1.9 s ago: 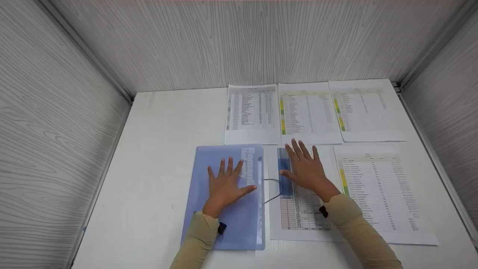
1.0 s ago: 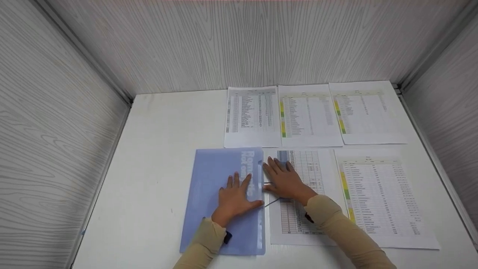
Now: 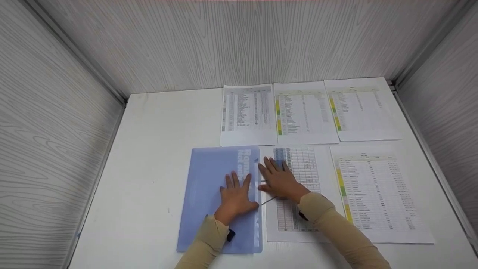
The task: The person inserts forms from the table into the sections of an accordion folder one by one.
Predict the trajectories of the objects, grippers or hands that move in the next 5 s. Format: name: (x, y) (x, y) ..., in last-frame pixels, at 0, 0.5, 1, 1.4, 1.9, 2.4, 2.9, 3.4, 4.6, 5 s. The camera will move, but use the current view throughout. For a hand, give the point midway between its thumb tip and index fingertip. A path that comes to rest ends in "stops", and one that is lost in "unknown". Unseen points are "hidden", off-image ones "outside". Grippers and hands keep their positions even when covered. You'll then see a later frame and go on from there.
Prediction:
left hand: (251, 185) (251, 184) (245, 180) (240, 180) (237, 183) (222, 177) (207, 174) (193, 171) (195, 170) (197, 170)

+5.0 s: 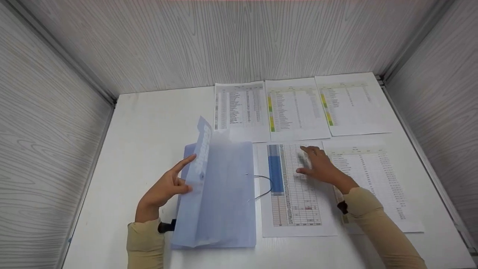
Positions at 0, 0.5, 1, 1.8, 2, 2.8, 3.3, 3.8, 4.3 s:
form with blue and pink table: (294, 187) (294, 187) (295, 187) (296, 187) (298, 187) (306, 178) (302, 175) (277, 176) (255, 181)
right hand: (296, 155) (309, 155) (309, 157) (308, 159) (308, 157) (321, 145) (321, 137) (298, 138) (276, 145)

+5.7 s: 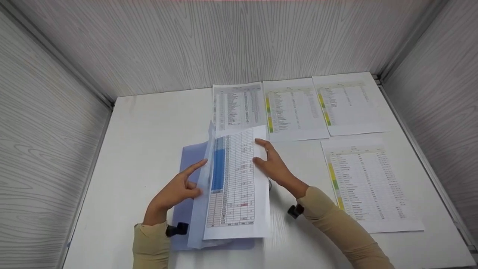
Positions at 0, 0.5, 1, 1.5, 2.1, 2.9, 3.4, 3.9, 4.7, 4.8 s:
form with blue and pink table: (232, 182) (226, 184) (226, 184) (228, 185) (221, 185) (220, 186) (218, 186) (220, 186) (226, 187) (226, 187)
right hand: (251, 145) (243, 149) (242, 150) (244, 150) (234, 151) (231, 153) (226, 155) (233, 157) (243, 156) (244, 156)

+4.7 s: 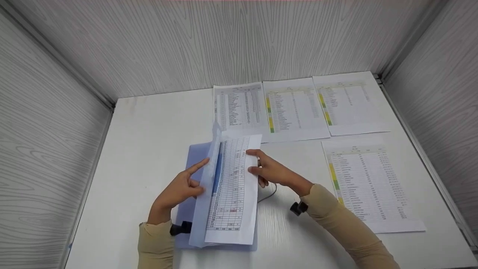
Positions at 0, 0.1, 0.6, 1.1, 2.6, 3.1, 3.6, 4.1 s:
right hand: (244, 156) (244, 156) (235, 157) (232, 156) (229, 156) (222, 159) (224, 161) (226, 160)

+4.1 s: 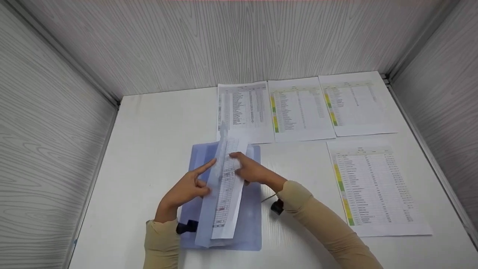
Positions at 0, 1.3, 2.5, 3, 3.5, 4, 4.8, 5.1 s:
right hand: (229, 160) (232, 163) (336, 151) (371, 156) (383, 162) (381, 167) stops

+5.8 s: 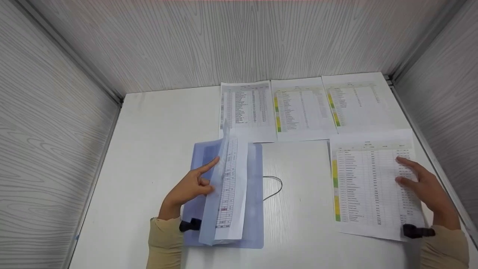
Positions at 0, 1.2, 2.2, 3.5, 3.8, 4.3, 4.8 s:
form with yellow and green stripe: (375, 183) (351, 147) (320, 148) (281, 176) (275, 181) (266, 186) (265, 189)
right hand: (393, 162) (375, 135) (342, 132) (300, 153) (293, 157) (285, 163) (283, 165)

